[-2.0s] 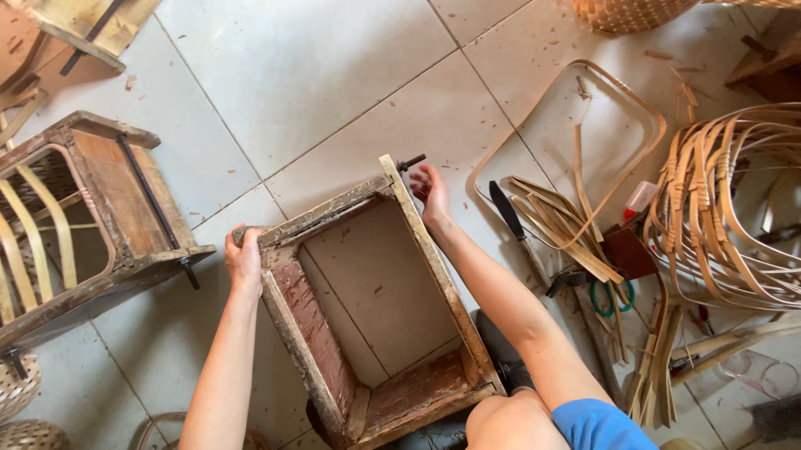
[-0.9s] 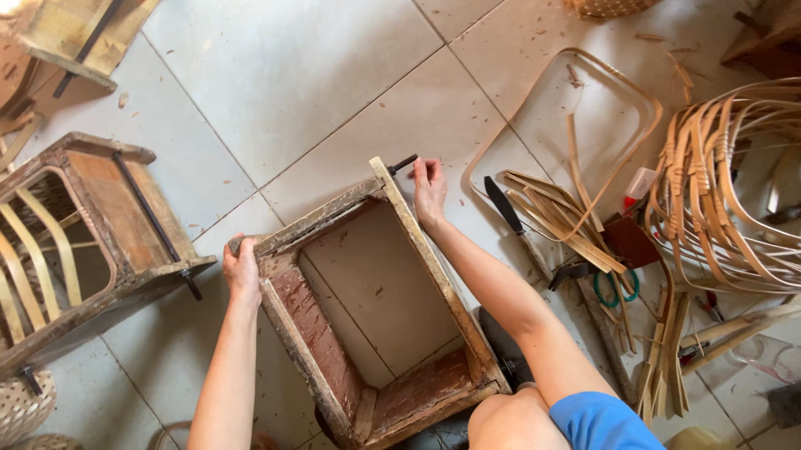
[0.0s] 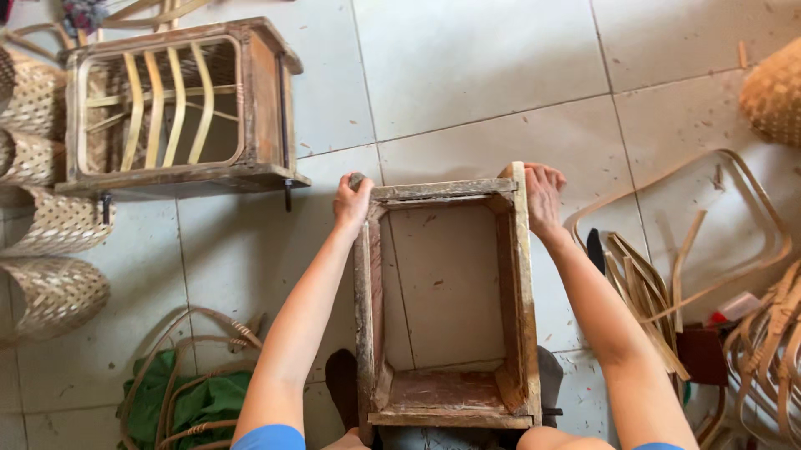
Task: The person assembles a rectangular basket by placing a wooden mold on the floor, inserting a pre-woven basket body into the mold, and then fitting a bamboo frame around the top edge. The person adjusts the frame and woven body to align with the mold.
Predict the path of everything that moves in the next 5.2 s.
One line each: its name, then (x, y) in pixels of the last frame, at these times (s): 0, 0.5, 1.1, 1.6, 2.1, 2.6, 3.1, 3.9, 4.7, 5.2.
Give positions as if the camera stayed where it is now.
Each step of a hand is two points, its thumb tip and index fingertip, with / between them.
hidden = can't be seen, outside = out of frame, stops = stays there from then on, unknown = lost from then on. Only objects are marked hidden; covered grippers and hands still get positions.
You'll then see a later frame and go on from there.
empty rectangular wooden mold: (447, 300) (447, 302) (429, 293) (419, 259) (412, 243) (427, 244) (431, 248) (425, 245) stops
left hand: (371, 174)/(357, 169) (371, 174)/(354, 169) (371, 362)/(357, 334) (361, 398)/(354, 375) (355, 393)/(350, 388) (374, 395)/(364, 375) (375, 414)/(367, 372) (370, 413)/(362, 377) stops
right hand: (507, 176)/(512, 158) (508, 185)/(505, 183) (509, 382)/(531, 330) (584, 377)/(589, 350) (568, 379)/(553, 369) (580, 393)/(564, 374) (578, 388)/(558, 375) (576, 392)/(560, 376) (573, 392)/(564, 386) (554, 379)/(554, 377)

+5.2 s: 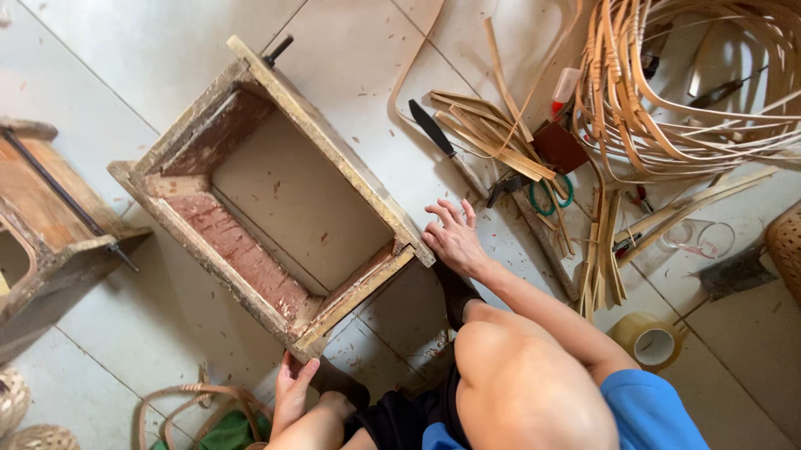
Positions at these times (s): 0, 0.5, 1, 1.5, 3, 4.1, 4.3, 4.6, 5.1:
empty rectangular wooden mold: (275, 202) (267, 205) (272, 203) (274, 205) (295, 193) (299, 192) (305, 199) (320, 213) (315, 216)
dark metal socket wrench: hidden (501, 330) (507, 307) (485, 229) hidden hidden hidden hidden hidden
left hand: (314, 361)/(301, 339) (307, 367)/(298, 349) (310, 367)/(300, 351) (313, 361)/(299, 345) (318, 346)/(298, 318) (322, 337)/(298, 316) (319, 340)/(293, 315) (318, 345)/(296, 322) (338, 367)/(323, 340)
right hand: (426, 235)/(428, 233) (504, 253)/(506, 247) (519, 323)/(522, 307) (501, 230)/(495, 217) (425, 241)/(426, 232) (434, 230)/(427, 219) (443, 237)/(443, 230) (420, 248)/(413, 234) (462, 250)/(457, 242)

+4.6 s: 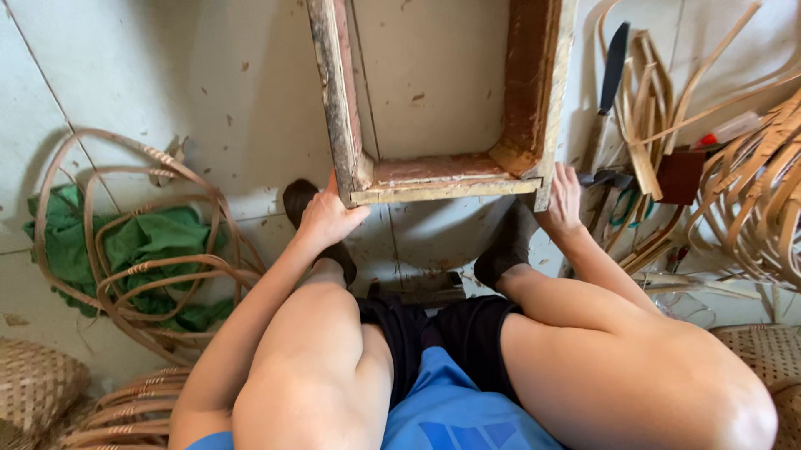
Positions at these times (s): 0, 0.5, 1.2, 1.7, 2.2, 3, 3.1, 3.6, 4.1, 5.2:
empty rectangular wooden mold: (441, 75) (422, 72) (411, 81) (410, 85) (439, 61) outside outside outside outside (416, 2)
dark metal socket wrench: hidden hidden outside outside outside outside outside outside outside (605, 184)
left hand: (365, 211)/(347, 171) (368, 242)/(360, 206) outside outside outside outside outside outside outside outside
right hand: (523, 188)/(529, 170) (526, 208)/(524, 198) outside outside outside outside outside outside outside (582, 189)/(603, 173)

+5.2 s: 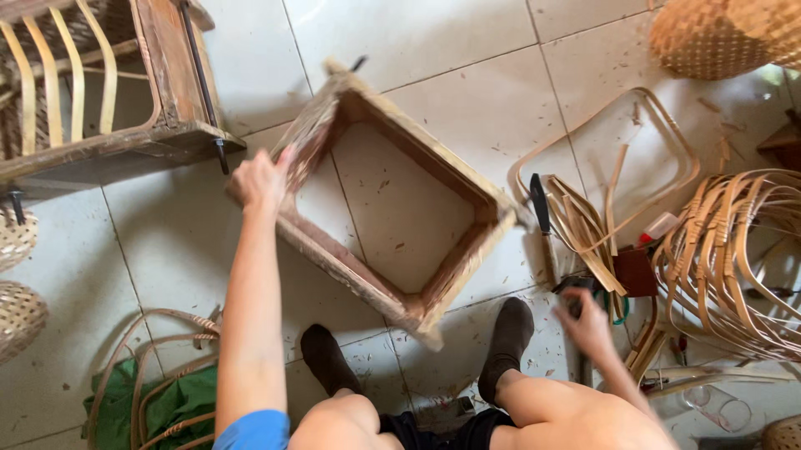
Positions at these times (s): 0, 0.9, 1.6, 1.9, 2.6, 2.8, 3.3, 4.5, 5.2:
empty rectangular wooden mold: (382, 206) (308, 239) (308, 239) (308, 239) (359, 238) (361, 239) (359, 284) stops
dark metal socket wrench: (572, 300) hidden hidden hidden hidden hidden hidden (512, 385) (512, 385)
bamboo rim hoop: hidden hidden outside outside (108, 420) (93, 414) (381, 231) (393, 228) (378, 238)
bamboo rim hoop: hidden hidden outside outside (164, 386) (166, 381) (183, 409) stops
left hand: (291, 148)/(267, 168) outside outside outside outside outside (309, 337)/(310, 331) (337, 345)/(313, 329) (336, 350)/(311, 338)
right hand: (553, 307)/(568, 291) (495, 298)/(499, 275) (393, 312)/(396, 292) (393, 311)/(397, 292) (411, 289)/(420, 275) (403, 276)/(408, 263) (492, 241)/(502, 220) (493, 251)/(512, 217) (485, 284)/(481, 256)

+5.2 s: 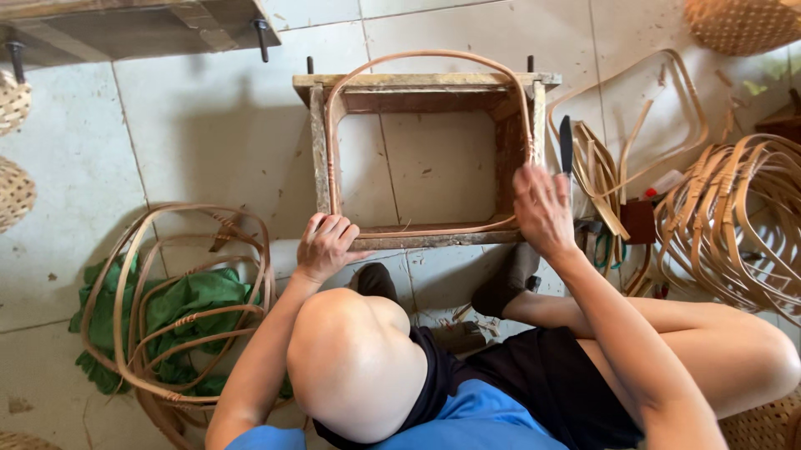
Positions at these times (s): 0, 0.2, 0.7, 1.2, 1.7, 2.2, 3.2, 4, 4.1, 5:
bamboo rim hoop: (428, 144) (429, 148) (429, 168) (422, 185) (421, 176) (423, 175) (425, 185) (417, 190) stops
left hand: (371, 250)/(350, 233) (369, 255)/(350, 237) (371, 268)/(349, 251) (357, 275)/(351, 273) (379, 284)/(353, 268) (377, 279)/(355, 263) (337, 155)/(325, 142) (418, 156)/(408, 146) (419, 156)/(409, 146) (416, 150)/(408, 143)
right hand: (518, 203)/(522, 173) (510, 244)/(508, 215) (517, 255)/(509, 238) (517, 252)/(515, 250) (512, 252)/(518, 250) (423, 101)/(402, 89) (424, 141)/(407, 129) (510, 130)/(500, 87) (511, 129)/(499, 85) (516, 268)/(501, 242)

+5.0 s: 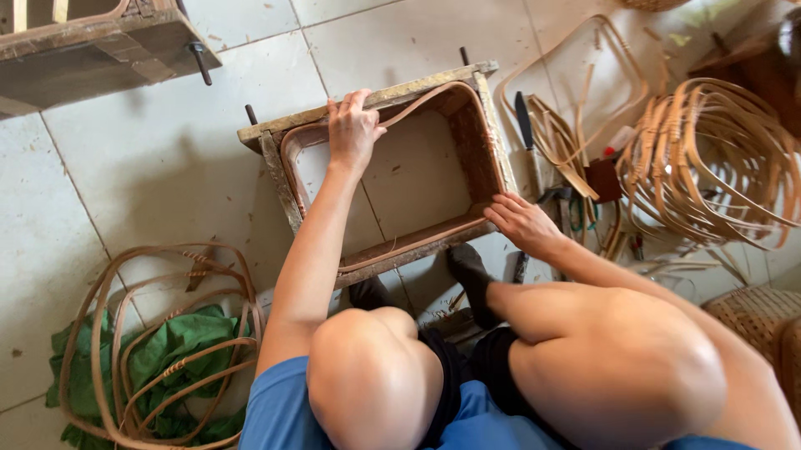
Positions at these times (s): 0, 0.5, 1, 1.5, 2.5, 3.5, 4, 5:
bamboo rim hoop: (390, 175) (403, 167) (405, 166) (401, 169) (393, 178) (392, 174) (403, 166) (405, 160)
left hand: (384, 132)/(375, 126) (407, 127)/(379, 88) (414, 117)/(380, 95) (408, 116)/(380, 102) (433, 258)/(420, 231) (392, 112)/(381, 90) (336, 129)/(330, 102) (296, 126)/(294, 116)
right hand: (501, 229)/(483, 206) (414, 246)/(414, 235) (404, 242)/(404, 235) (404, 239)/(404, 233) (457, 236)/(437, 204) (489, 142)/(494, 100) (408, 123)/(399, 86) (377, 108)/(376, 103)

